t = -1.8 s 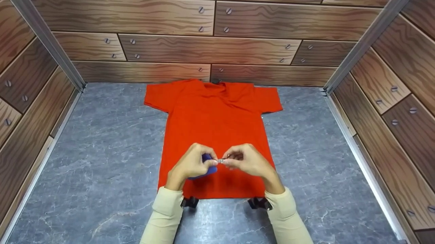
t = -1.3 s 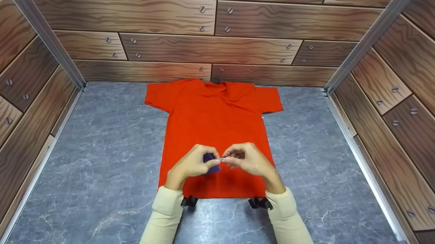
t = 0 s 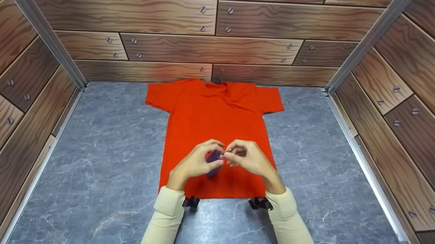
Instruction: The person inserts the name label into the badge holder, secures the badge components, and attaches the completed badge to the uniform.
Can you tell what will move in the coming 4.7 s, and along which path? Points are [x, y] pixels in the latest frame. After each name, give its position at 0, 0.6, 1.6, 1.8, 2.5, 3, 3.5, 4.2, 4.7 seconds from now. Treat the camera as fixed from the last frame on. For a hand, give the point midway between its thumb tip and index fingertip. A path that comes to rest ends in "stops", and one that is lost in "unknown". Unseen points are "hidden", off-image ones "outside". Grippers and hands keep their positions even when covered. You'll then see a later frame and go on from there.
blue badge holder with metal clip: [213, 165] [212, 166] [222, 169] [220, 167] [225, 171] stops
left hand: [230, 162] [233, 160] [234, 161] [233, 161] [235, 154] [233, 153] [232, 152] [234, 154] [234, 155]

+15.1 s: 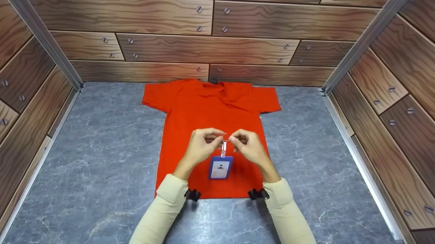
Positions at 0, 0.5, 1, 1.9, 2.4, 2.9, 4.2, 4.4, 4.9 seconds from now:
blue badge holder with metal clip: [220, 166] [217, 160] [216, 153] [217, 138] [218, 138] [221, 137] [226, 135] stops
left hand: [231, 139] [225, 132] [223, 126] [222, 115] [224, 115] [230, 114] [230, 113] stops
right hand: [235, 142] [243, 131] [246, 124] [241, 109] [239, 111] [238, 109] [237, 113] stops

